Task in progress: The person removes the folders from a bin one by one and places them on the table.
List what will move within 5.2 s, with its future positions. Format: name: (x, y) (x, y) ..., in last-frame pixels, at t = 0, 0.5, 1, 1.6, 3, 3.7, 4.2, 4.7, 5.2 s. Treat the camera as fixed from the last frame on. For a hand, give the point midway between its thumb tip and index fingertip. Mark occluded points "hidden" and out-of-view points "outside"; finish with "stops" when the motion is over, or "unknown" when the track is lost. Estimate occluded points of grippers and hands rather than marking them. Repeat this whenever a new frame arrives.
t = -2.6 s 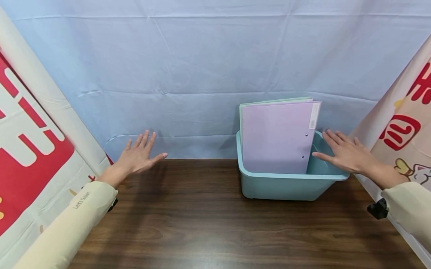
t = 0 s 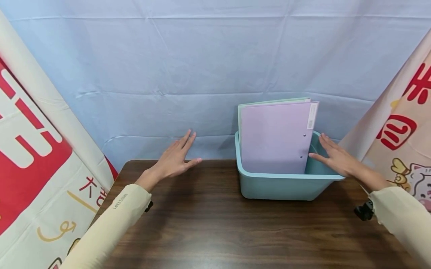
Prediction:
left hand: (203, 146) (214, 146) (224, 145) (237, 144) (252, 136) (259, 133) (264, 135) stops

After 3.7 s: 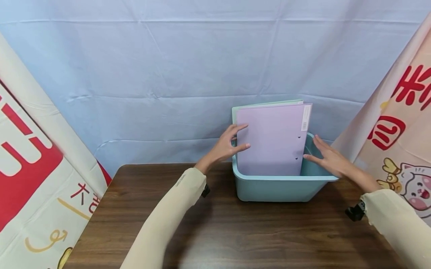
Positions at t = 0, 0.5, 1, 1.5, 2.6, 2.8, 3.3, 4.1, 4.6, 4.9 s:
purple folder: (271, 143) (271, 144) (271, 145) (271, 145) (268, 141) (265, 136) (260, 128) (247, 116) (236, 112) (229, 111)
left hand: (253, 135) (259, 137) (263, 137) (261, 135) (255, 134) (251, 132) (243, 127) (224, 120) (210, 119) (202, 118)

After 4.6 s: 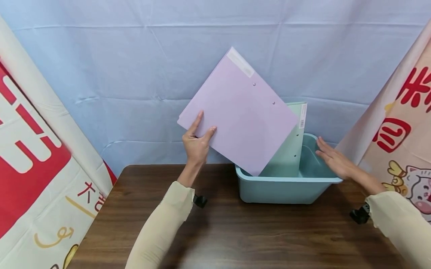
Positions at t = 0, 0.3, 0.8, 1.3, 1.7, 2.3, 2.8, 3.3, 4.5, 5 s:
purple folder: (239, 114) (232, 112) (223, 110) (204, 109) (191, 111) (167, 115) (156, 126) (150, 142) (137, 168) (131, 179)
left hand: (214, 120) (206, 119) (192, 117) (174, 117) (160, 117) (138, 119) (127, 125) (124, 131) (117, 143) (118, 148)

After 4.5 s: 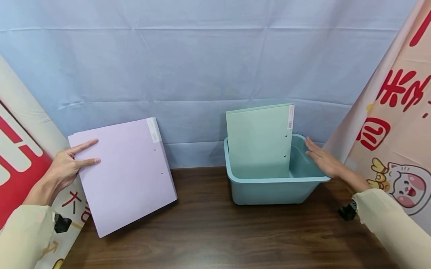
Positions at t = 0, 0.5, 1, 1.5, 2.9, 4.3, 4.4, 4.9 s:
purple folder: (126, 175) (119, 186) (117, 189) (117, 197) (120, 207) (123, 210) stops
left hand: (104, 149) (105, 155) (105, 160) (112, 168) (116, 179) (125, 167) (126, 166) (133, 162)

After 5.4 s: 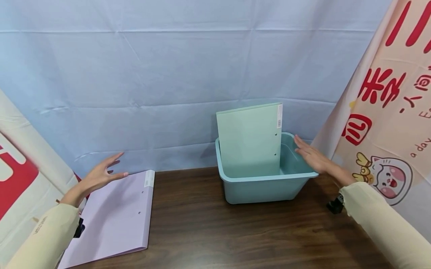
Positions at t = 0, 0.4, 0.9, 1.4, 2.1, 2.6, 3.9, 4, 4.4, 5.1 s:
left hand: (131, 163) (142, 159) (156, 157) (168, 155) (183, 153) (194, 153) (216, 149) (217, 149) (224, 146) (229, 141)

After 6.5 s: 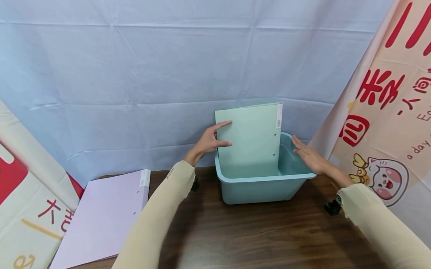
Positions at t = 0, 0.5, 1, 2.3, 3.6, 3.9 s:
mint green folder: (249, 143) (251, 143) (252, 142) (246, 117) (216, 93) (205, 93)
left hand: (237, 133) (243, 134) (242, 132) (229, 112) (190, 92) (177, 92)

